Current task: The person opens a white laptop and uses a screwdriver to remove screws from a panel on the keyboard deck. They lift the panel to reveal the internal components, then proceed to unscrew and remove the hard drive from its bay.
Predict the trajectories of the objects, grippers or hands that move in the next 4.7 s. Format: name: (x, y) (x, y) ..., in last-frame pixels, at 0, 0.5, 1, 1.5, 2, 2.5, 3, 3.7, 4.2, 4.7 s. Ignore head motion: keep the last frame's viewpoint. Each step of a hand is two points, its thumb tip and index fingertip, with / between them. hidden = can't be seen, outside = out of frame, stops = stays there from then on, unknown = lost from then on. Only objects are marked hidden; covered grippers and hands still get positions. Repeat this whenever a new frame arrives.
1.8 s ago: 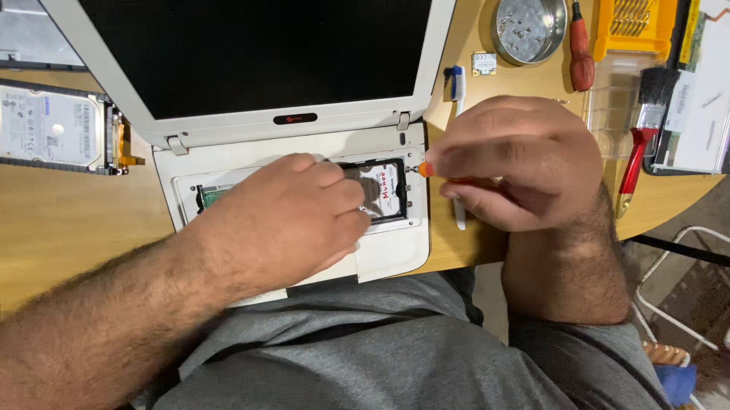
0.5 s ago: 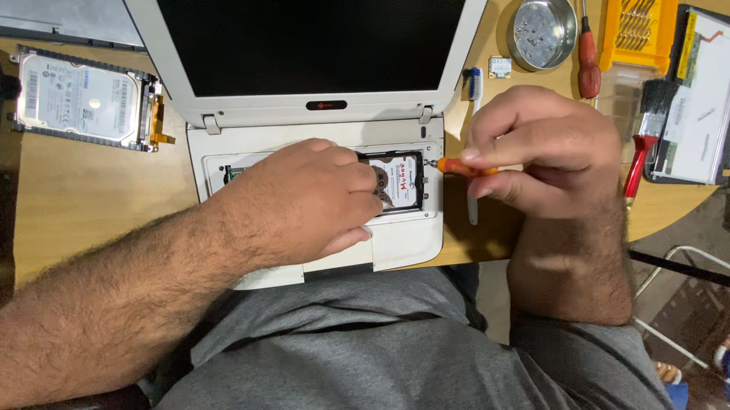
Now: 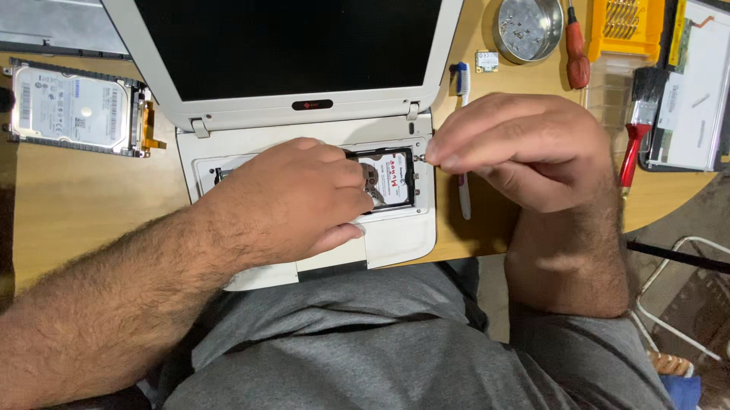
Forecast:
right hand: (471, 159)/(447, 168) (470, 160)/(449, 161) (472, 154)/(449, 149) (460, 146)/(450, 130) (474, 138)/(445, 144) (468, 175)/(446, 161) (447, 175)/(439, 149) (487, 165)/(446, 160) (440, 178)/(438, 156) (463, 153)/(445, 158)

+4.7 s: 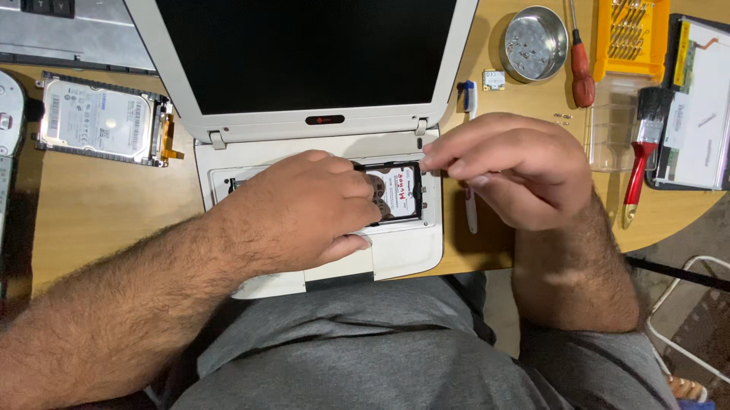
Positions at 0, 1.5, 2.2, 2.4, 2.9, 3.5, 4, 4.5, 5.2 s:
small red and orange screwdriver: hidden (443, 177) (444, 172) (495, 144) (468, 191) (442, 204) (442, 203) (443, 206) (461, 224)
left hand: (365, 243)/(368, 221) (364, 226)/(357, 205) (332, 170)/(342, 145) (348, 199)/(367, 184) (354, 209)/(340, 219) (355, 215)/(352, 210) (356, 218)/(354, 209) (354, 225)/(359, 209) (355, 226)/(359, 200)
right hand: (470, 167)/(452, 171) (424, 175)/(439, 179) (437, 179)/(433, 176) (486, 150)/(467, 142) (466, 205)/(459, 184) (450, 218)/(445, 205) (452, 218)/(443, 200) (443, 238)/(446, 212) (472, 241)/(473, 223)

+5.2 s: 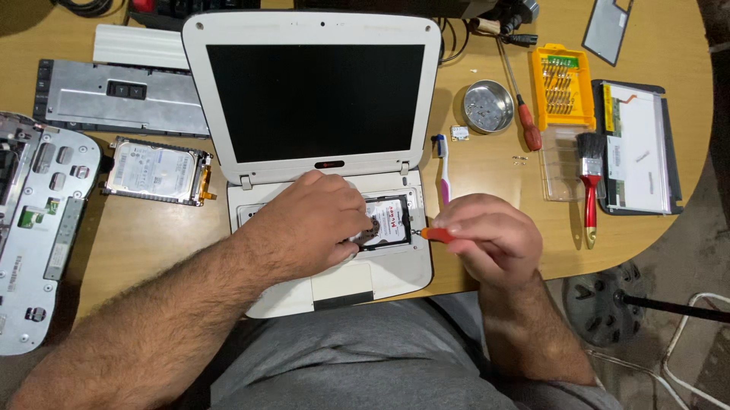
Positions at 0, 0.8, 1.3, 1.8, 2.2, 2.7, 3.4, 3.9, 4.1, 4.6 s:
left hand: (356, 249)/(358, 227) (360, 237)/(358, 227) (362, 231)/(359, 223) (349, 223)/(355, 221) (352, 220)/(355, 219) (353, 221)/(351, 220) (346, 209)/(342, 210) (357, 218)/(347, 215) stops
right hand: (448, 247)/(448, 233) (448, 242)/(436, 234) (464, 238)/(445, 228) (450, 231)/(447, 225) (441, 250)/(443, 230) (463, 222)/(455, 217) (440, 234)/(452, 223) (462, 228)/(450, 217) (431, 239)/(441, 225) (443, 232)/(452, 218)

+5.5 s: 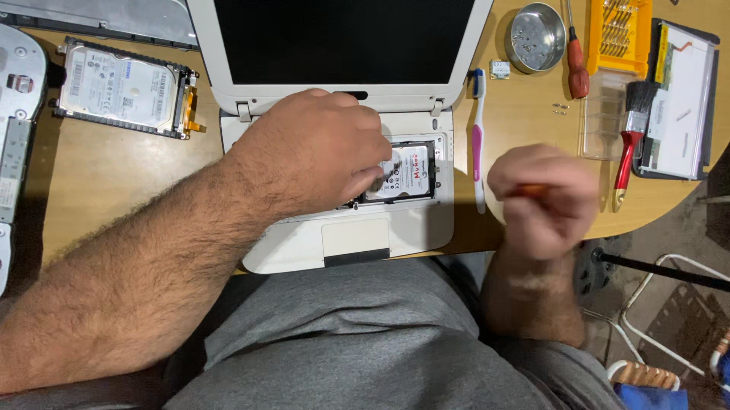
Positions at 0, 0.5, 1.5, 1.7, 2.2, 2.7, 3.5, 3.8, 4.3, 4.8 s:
small red and orange screwdriver: (527, 191) (497, 190) (455, 189) (450, 188) (476, 160) (464, 158) (451, 156) (449, 154) (453, 159) (442, 170)
left hand: (379, 171)/(366, 162) (377, 169)/(361, 165) (377, 172)/(361, 166) (376, 171)/(358, 167) (363, 166)/(356, 165) (369, 169)/(356, 165) (372, 167)/(359, 167) (375, 170)/(361, 166) (378, 160)/(355, 158) (373, 160)/(355, 160)
right hand: (508, 195)/(515, 174) (442, 184)/(446, 191) (452, 184)/(453, 189) (451, 197)/(444, 198) (454, 159)/(448, 154) (446, 155)/(445, 158) (443, 160)/(445, 157) (446, 159)/(440, 148) (445, 159)/(442, 160) (439, 176)/(429, 175)

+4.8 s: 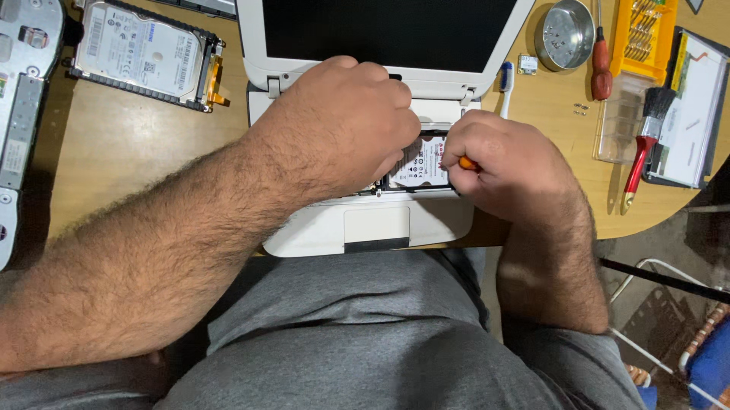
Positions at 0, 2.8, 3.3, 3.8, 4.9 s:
small red and orange screwdriver: (467, 163) (402, 125) (408, 110) (416, 119) (411, 118)
left hand: (401, 148)/(381, 146) (375, 77)/(385, 45) (405, 141)/(397, 111) (396, 130)/(438, 44) (409, 144)/(436, 45)
right hand: (463, 169)/(452, 168) (425, 123)/(413, 112) (429, 142)/(408, 109) (422, 129)/(434, 95) (414, 129)/(434, 103)

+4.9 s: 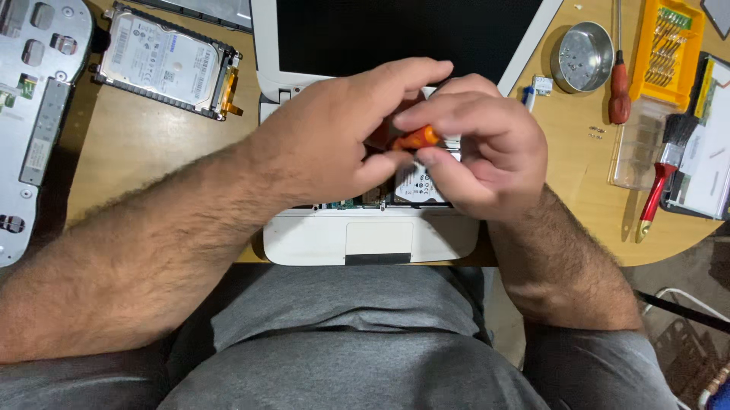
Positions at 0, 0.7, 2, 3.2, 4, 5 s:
small red and orange screwdriver: (415, 139) (430, 127) (491, 143) (402, 192) (417, 169) (429, 166)
left hand: (414, 162)/(444, 68) (362, 91)/(402, 24) (382, 182)/(433, 181) (358, 138)/(353, 142) (364, 166)/(363, 163) (374, 161)/(375, 158)
right hand: (419, 149)/(438, 126) (451, 130)/(439, 108) (512, 137)/(507, 120) (421, 200)/(412, 191) (434, 178)/(432, 166) (443, 171)/(440, 161)

